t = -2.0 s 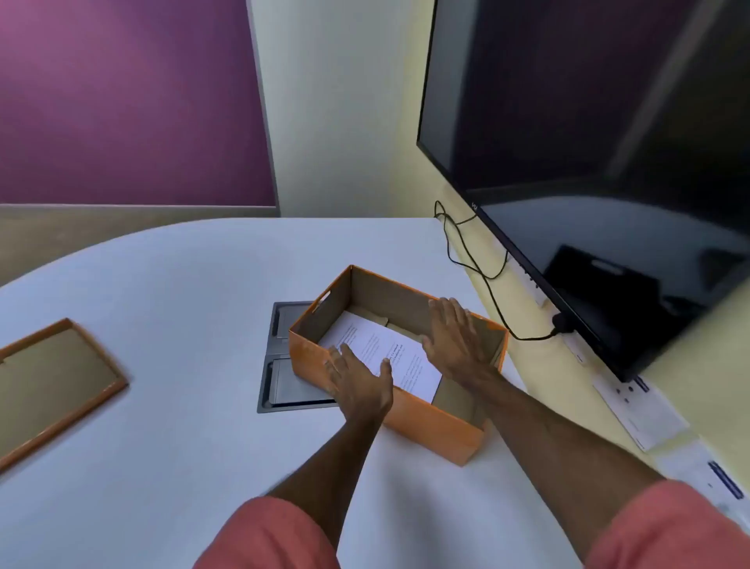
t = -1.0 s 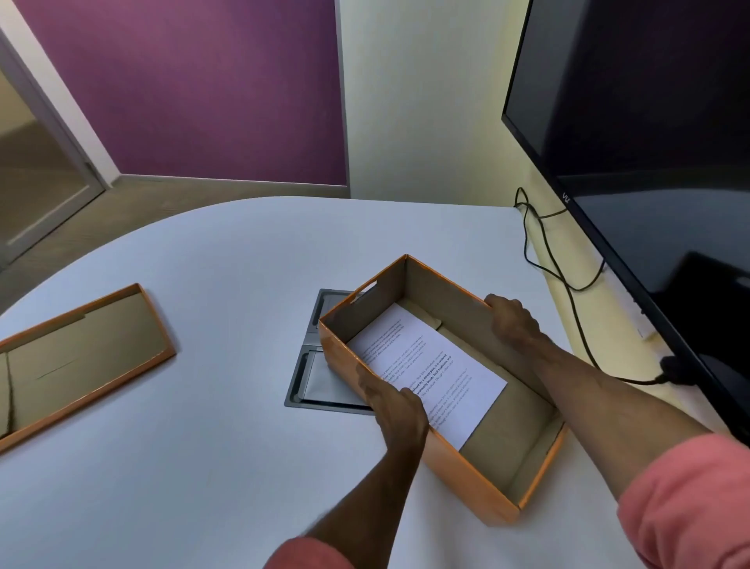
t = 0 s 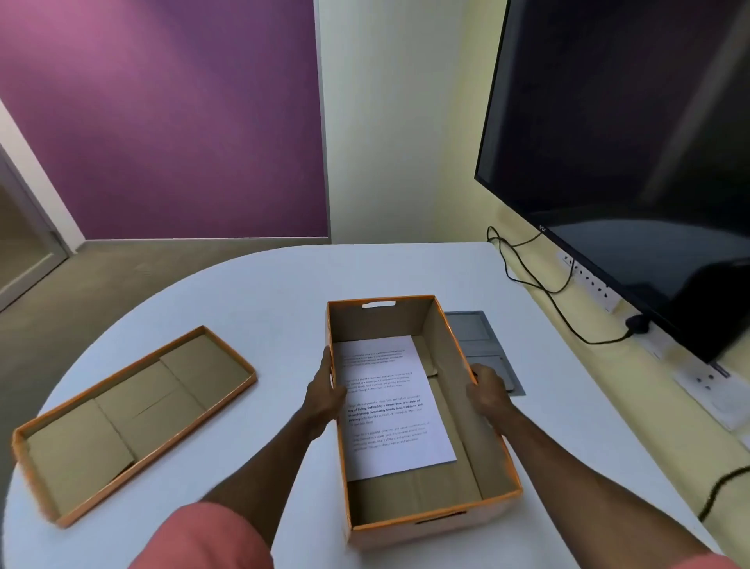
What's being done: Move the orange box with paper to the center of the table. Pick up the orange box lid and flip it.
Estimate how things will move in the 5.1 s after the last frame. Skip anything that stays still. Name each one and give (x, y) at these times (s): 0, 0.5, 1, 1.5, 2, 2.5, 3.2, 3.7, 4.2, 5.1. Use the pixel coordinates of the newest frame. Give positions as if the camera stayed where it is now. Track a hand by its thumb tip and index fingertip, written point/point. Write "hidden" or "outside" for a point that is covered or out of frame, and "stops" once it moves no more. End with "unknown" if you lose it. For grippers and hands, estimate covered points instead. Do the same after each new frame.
orange cardboard box with paper: (412, 417) (390, 479) (399, 513) (393, 511) (402, 494) stops
orange box lid: (138, 417) (138, 417) (138, 417) (138, 417) (138, 417) (138, 417) (138, 417) (164, 424) (169, 409) (283, 367)
left hand: (365, 371)/(337, 340) (320, 450)/(298, 412) (334, 480)/(312, 449) (331, 491)/(303, 451) (287, 446)/(262, 407) (167, 412)/(152, 376) (107, 402)/(106, 372) (110, 394)/(112, 369) (98, 371)/(112, 365) (194, 324)/(204, 322)
right hand: (478, 390)/(465, 387) (460, 462)/(452, 456) (472, 503)/(465, 490) (457, 496)/(470, 474) (362, 421)/(385, 408) (196, 396)/(224, 361) (149, 416)/(189, 387) (181, 427)/(208, 401) (205, 400)/(227, 367) (352, 337)/(359, 307)

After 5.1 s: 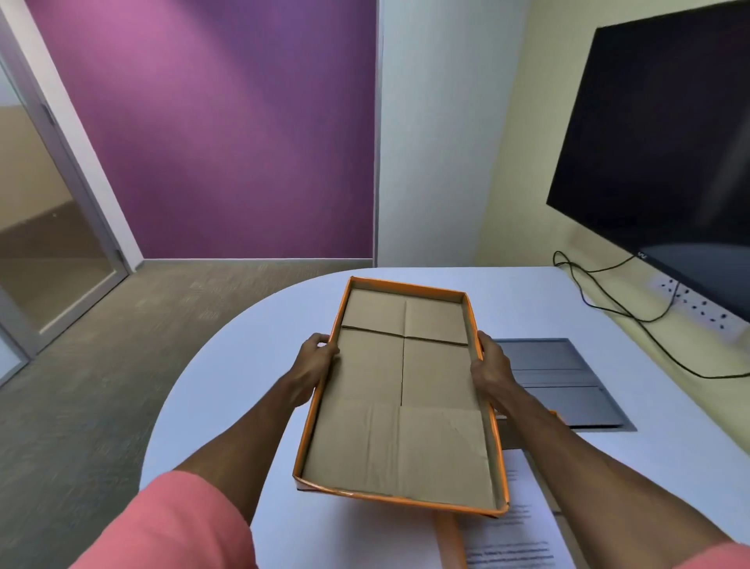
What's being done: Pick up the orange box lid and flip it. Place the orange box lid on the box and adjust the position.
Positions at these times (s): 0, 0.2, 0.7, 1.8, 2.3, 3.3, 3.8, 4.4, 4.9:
orange box lid: (402, 393) (450, 404) (501, 417) (591, 370) (531, 412) (536, 503) (544, 514) (562, 560) outside
left hand: (337, 348)/(342, 346) (382, 355)/(384, 352) (433, 366)/(425, 363) (455, 357)/(432, 367) (439, 379)/(432, 385) (450, 463)/(450, 466) (459, 472)/(453, 471) (470, 511)/(459, 502) (500, 556)/(459, 527)
right hand: (482, 365)/(483, 334) (524, 374)/(521, 341) (537, 363)/(550, 346) (608, 273)/(588, 283) (606, 333)/(587, 338) (593, 452)/(584, 440) (602, 472)/(591, 460) (624, 511)/(611, 493) (658, 568)/(653, 553)

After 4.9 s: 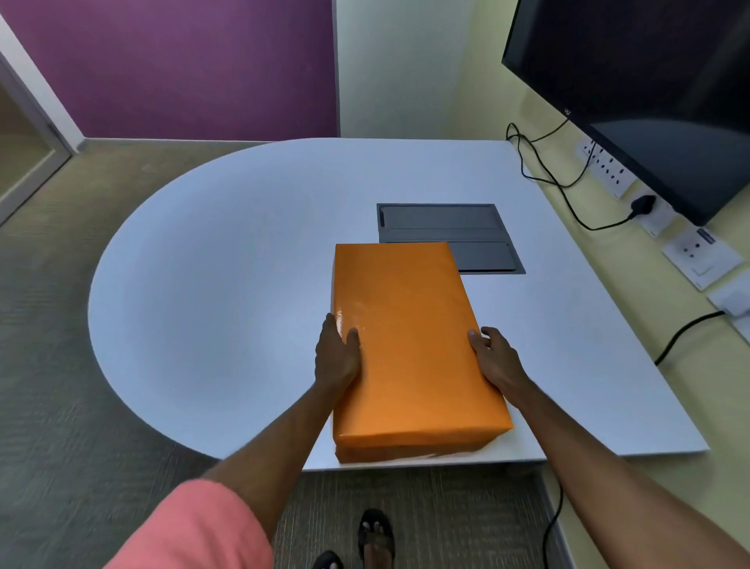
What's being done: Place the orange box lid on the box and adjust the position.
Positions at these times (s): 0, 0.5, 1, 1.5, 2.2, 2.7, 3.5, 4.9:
orange cardboard box with paper: (412, 451) (412, 451) (412, 451) (412, 451) (412, 451) (412, 451) (417, 451) (620, 444)
orange box lid: (410, 337) (405, 343) (404, 346) (406, 347) (409, 348) (408, 347) (426, 339) (637, 333)
left hand: (357, 324)/(336, 314) (355, 354)/(323, 343) (357, 359)/(330, 352) (364, 330)/(325, 308) (378, 299)/(353, 294) (369, 317)/(333, 293) (384, 305)/(353, 293) (600, 311)/(556, 299)
right hand: (471, 329)/(481, 329) (472, 358)/(477, 364) (469, 363)/(476, 368) (442, 328)/(471, 309) (423, 300)/(443, 279) (435, 320)/(460, 294) (461, 318)/(499, 294) (682, 327)/(690, 302)

